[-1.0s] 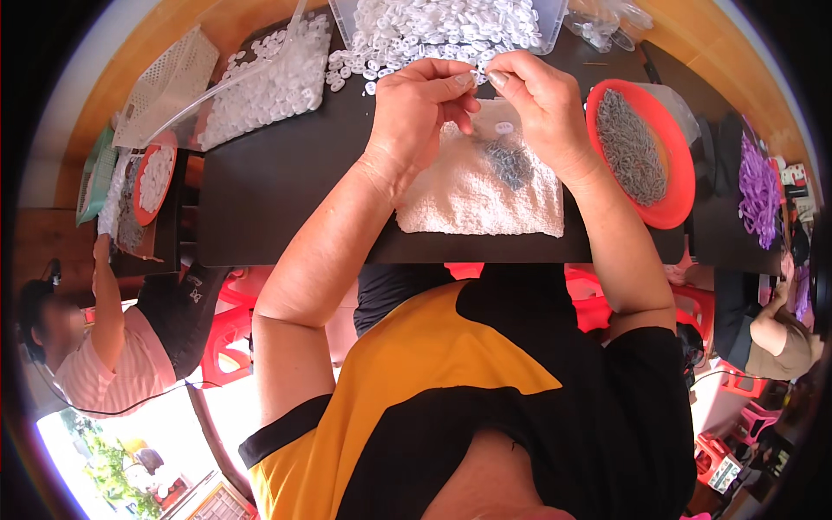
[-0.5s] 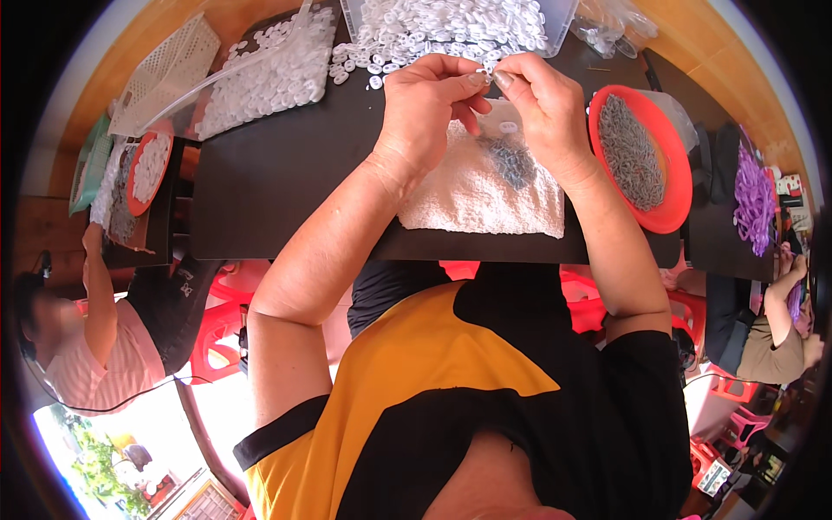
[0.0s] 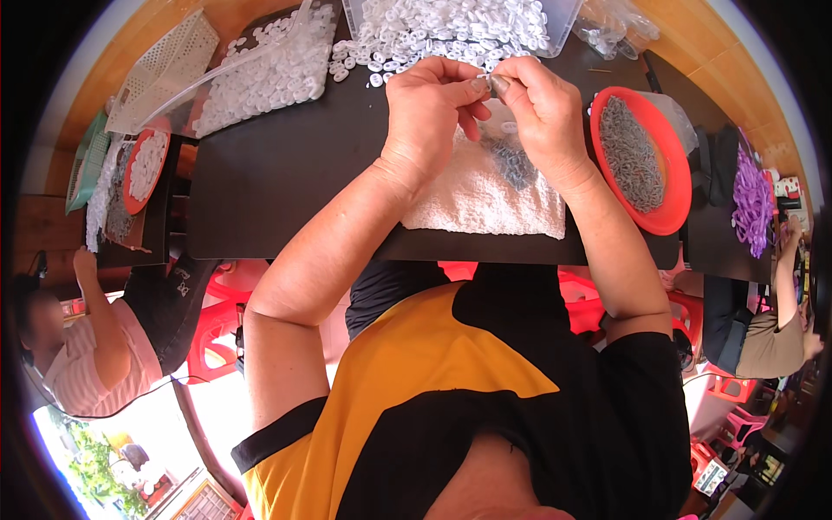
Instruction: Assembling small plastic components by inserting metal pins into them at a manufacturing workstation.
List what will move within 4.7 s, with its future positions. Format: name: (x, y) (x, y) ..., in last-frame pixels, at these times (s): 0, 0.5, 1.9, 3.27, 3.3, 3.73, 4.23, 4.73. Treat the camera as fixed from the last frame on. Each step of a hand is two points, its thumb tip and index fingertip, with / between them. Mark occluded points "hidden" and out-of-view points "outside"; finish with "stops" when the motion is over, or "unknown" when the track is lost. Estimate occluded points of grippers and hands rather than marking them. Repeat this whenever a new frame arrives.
small white oval plastic piece: (508, 127) (508, 127) hidden hidden hidden (509, 125) (507, 77) (500, 75)
left hand: (481, 79)/(481, 79) (477, 76)/(479, 76) (471, 85)/(471, 86) (475, 90)/(475, 96) (474, 89)/(473, 94) (475, 82)/(474, 88) (482, 85)/(485, 88) (483, 82)/(485, 87)
right hand: (507, 83)/(501, 75) (505, 78)/(500, 73) (498, 90)/(486, 82) (495, 96)/(485, 89) (495, 93)/(485, 86) (522, 119)/(514, 114) (511, 81)/(510, 76) (507, 75)/(504, 70)

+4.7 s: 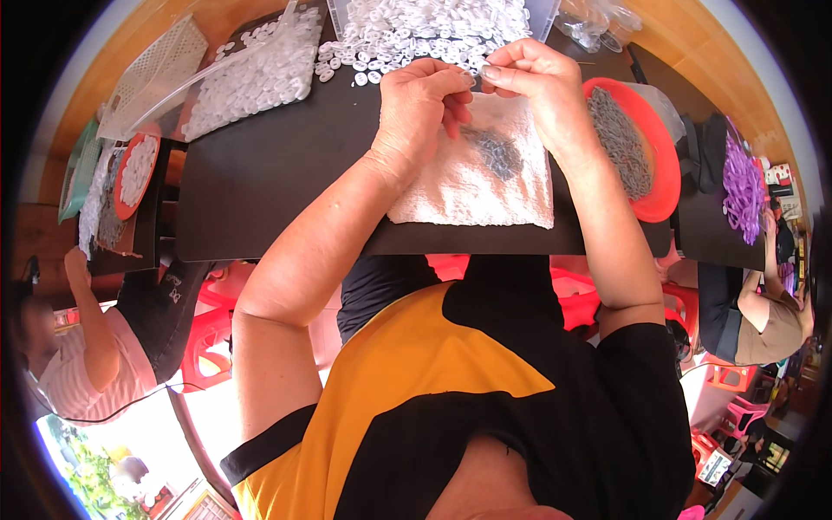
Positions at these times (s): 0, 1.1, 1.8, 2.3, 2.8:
small white oval plastic piece: (482, 69) (483, 81) (490, 87) (485, 95) (473, 95)
small metal pin: (473, 77) (485, 90) hidden hidden hidden
left hand: (466, 77)/(469, 81) (491, 99)/(484, 70) (505, 105)/(494, 78) (505, 116)/(487, 90) (497, 110)/(483, 94)
right hand: (490, 69)/(487, 64) (500, 76)/(491, 75) (500, 77)/(502, 98) (501, 78)/(490, 103) (495, 85)/(479, 103)

